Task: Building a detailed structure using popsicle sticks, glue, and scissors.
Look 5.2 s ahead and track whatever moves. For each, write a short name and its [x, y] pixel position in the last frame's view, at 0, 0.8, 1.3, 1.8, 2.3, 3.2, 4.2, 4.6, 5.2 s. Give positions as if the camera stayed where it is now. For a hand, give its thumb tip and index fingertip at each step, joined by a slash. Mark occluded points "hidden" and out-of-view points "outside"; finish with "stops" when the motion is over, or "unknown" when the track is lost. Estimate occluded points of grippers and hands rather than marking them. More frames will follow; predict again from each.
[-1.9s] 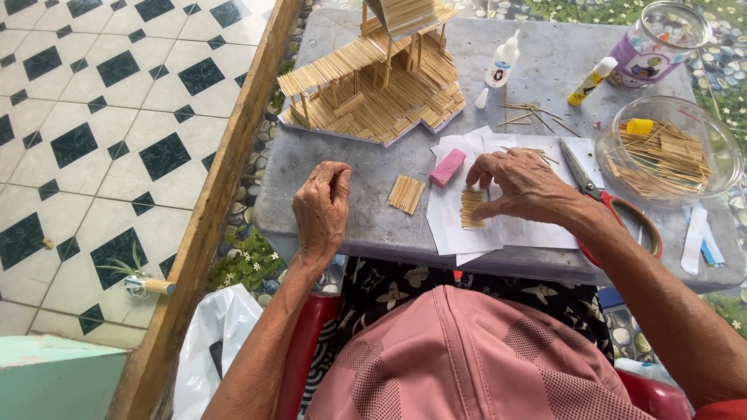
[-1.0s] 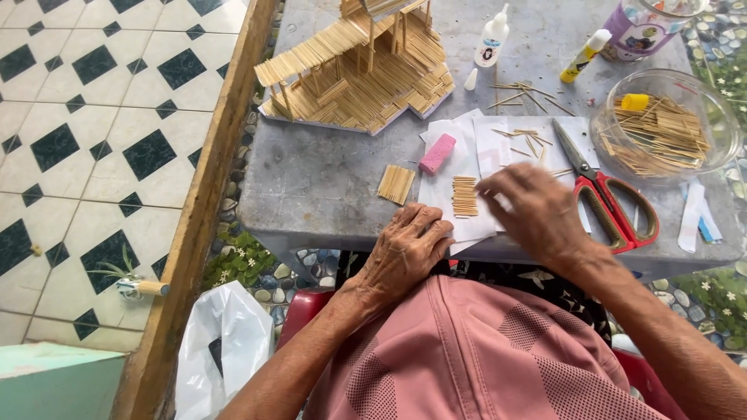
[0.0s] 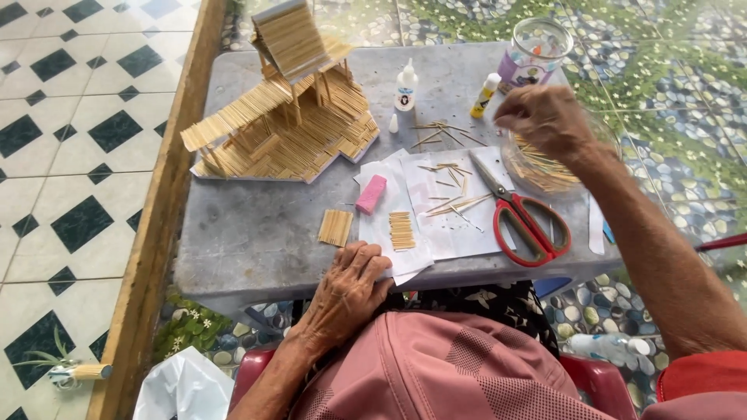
rectangular toothpick panel with uneven edges: [402, 231] [402, 231] [402, 231] [402, 231] [402, 231] [402, 231] [396, 236] [394, 246] [387, 247]
single toothpick: hidden [419, 129] [426, 264] [409, 250] [414, 241] [412, 232] [411, 233] [410, 242] [419, 233]
left hand: [389, 277]/[387, 268] [393, 266]/[385, 268] [382, 269]/[381, 273] [382, 269]/[382, 274] [382, 271]/[384, 274] [383, 270]/[383, 275] [382, 269]/[382, 260] [396, 244]/[387, 201] [386, 234]/[380, 206]
right hand: [500, 121]/[499, 119] [435, 130]/[442, 131] [430, 270]/[423, 260] [423, 261]/[417, 251] [426, 252]/[418, 225] [425, 237]/[414, 212] [426, 237]/[415, 212] [424, 244]/[412, 217] [438, 229]/[424, 208]

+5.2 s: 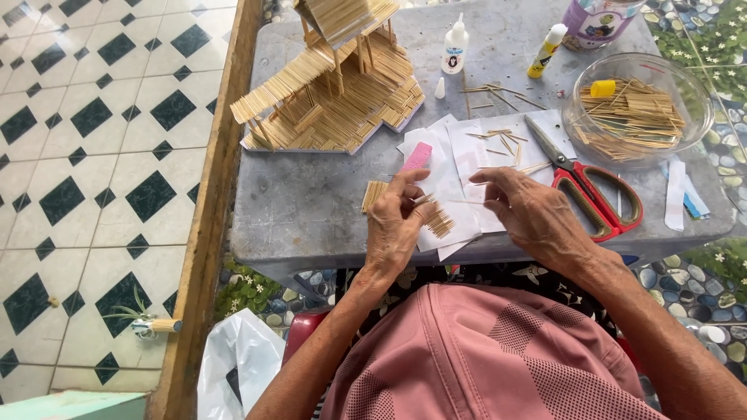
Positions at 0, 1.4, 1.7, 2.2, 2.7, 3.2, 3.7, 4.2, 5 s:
rectangular toothpick panel with uneven edges: [434, 217] [464, 214] [461, 221] [445, 203] [444, 201] [517, 156] [472, 214] [464, 202] [450, 205]
left hand: [434, 204]/[428, 175] [482, 217]/[465, 183] [481, 237]/[480, 203] [460, 208]/[454, 204] [461, 203]/[450, 207] [458, 216]/[449, 169] [418, 261]/[447, 232] [412, 261]/[445, 238] [414, 238]/[439, 217]
right hand: [491, 199]/[476, 176] [474, 212]/[479, 213] [471, 217]/[472, 215] [515, 193]/[508, 190] [460, 222]/[465, 215] [540, 169]/[543, 174] [492, 230]/[491, 230] [486, 205]/[488, 210] [680, 313]/[665, 309]

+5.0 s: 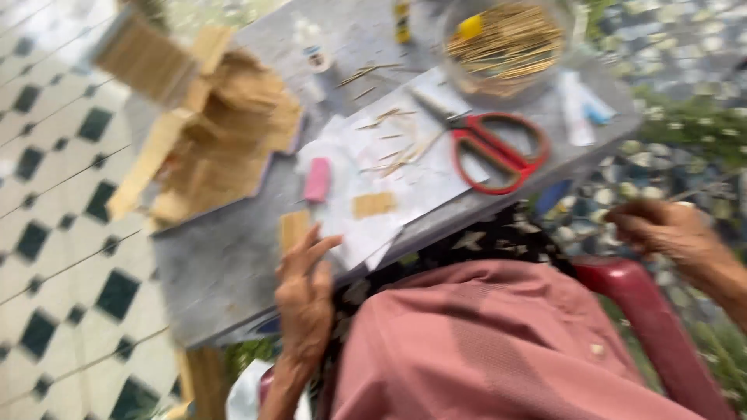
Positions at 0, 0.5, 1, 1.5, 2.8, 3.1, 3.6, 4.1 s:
blue cloth: hidden hidden [655, 229] [659, 217] [604, 227] [610, 224] [593, 233] [590, 229]
clear bowl of toothpicks: [509, 41] [509, 41] [509, 41] [509, 41] [509, 41] [509, 41] [509, 41] [494, 36]
left hand: [320, 271]/[337, 240] [471, 204]/[496, 188] [625, 224]/[635, 207] [652, 224]/[633, 194] [606, 188]/[605, 195] [620, 199]/[616, 210] [598, 223]/[582, 209] [597, 224]/[586, 212]
right hand: [619, 221]/[607, 220] [593, 261]/[583, 251] [668, 233]/[672, 228] [674, 218]/[672, 211] [618, 206]/[610, 208] [620, 203]/[605, 205] [572, 86]/[586, 34] [523, 80]/[544, 49]

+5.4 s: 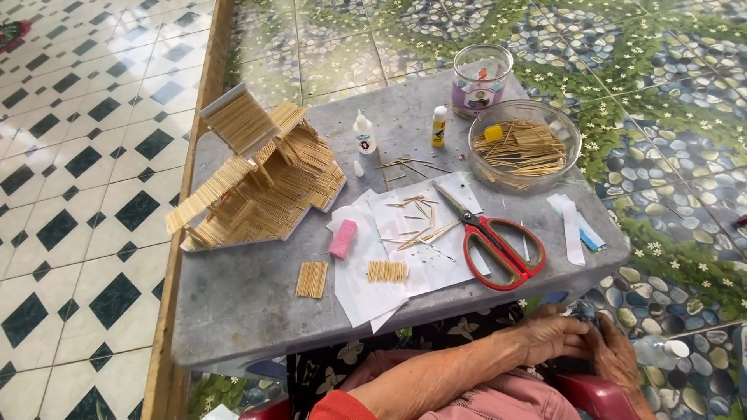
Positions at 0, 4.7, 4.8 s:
left hand: [590, 330]/[592, 330] [191, 299]/[207, 298] [199, 300]/[215, 298]
right hand: [588, 324]/[589, 317] [581, 253]/[584, 247] [488, 256]/[488, 247]

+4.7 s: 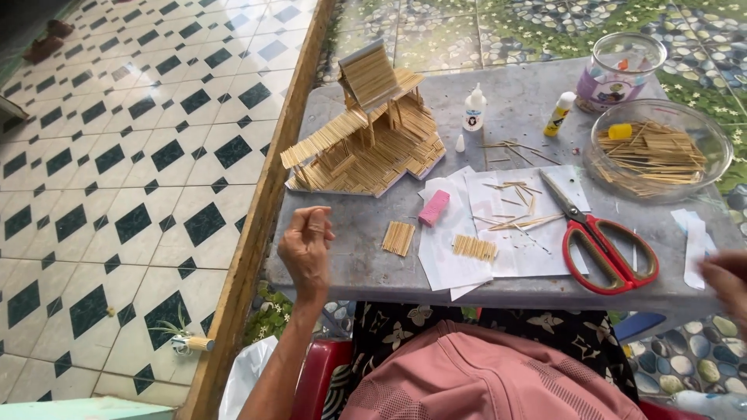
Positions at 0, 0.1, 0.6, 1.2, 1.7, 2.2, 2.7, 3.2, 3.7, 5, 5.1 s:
rectangular toothpick panel with uneven edges: [475, 247] [475, 247] [475, 247] [475, 247] [475, 247] [475, 247] [481, 248] [474, 248] [492, 235] [483, 254] [480, 254]
left hand: [318, 210]/[328, 214] [320, 214]/[331, 217] [326, 220]/[334, 221] [333, 222]/[338, 223] [457, 260]/[455, 252] [463, 258]/[462, 252] [462, 257]/[461, 251] [460, 257]/[460, 250] [469, 250]/[443, 207] [497, 257]/[491, 256] [496, 258]/[488, 254]
right hand: [703, 262]/[706, 258] [599, 238]/[600, 229] [473, 228]/[476, 230] [478, 238]/[484, 240] [508, 246]/[511, 246] [518, 247]/[515, 249] [506, 247]/[508, 248] [497, 247]/[501, 250] [517, 238]/[518, 241] [592, 258]/[611, 239] [594, 257]/[613, 237]

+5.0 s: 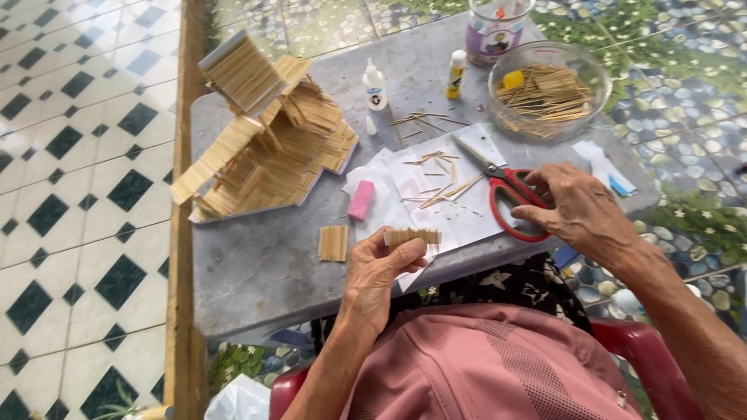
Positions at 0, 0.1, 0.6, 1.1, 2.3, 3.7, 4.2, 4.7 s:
rectangular toothpick panel with uneven edges: [413, 239] [410, 240] [408, 240] [396, 235] [393, 241] [400, 250] [407, 255] [410, 259]
red-handled scissors: [508, 181] [505, 182] [528, 187] [497, 232] [489, 239] [483, 249] [482, 254] [489, 262]
left hand: [424, 243]/[419, 243] [423, 245]/[416, 241] [418, 242]/[411, 244] [410, 242]/[405, 233] [411, 248]/[414, 240] [421, 260]/[418, 254] [429, 267]/[426, 260] [431, 273]/[432, 266]
right hand: [514, 214]/[526, 190] [515, 212]/[527, 187] [549, 218]/[540, 203] [501, 278]/[501, 230] [501, 277]/[496, 230] [498, 280]/[488, 242] [495, 294]/[484, 244] [496, 279]/[494, 262]

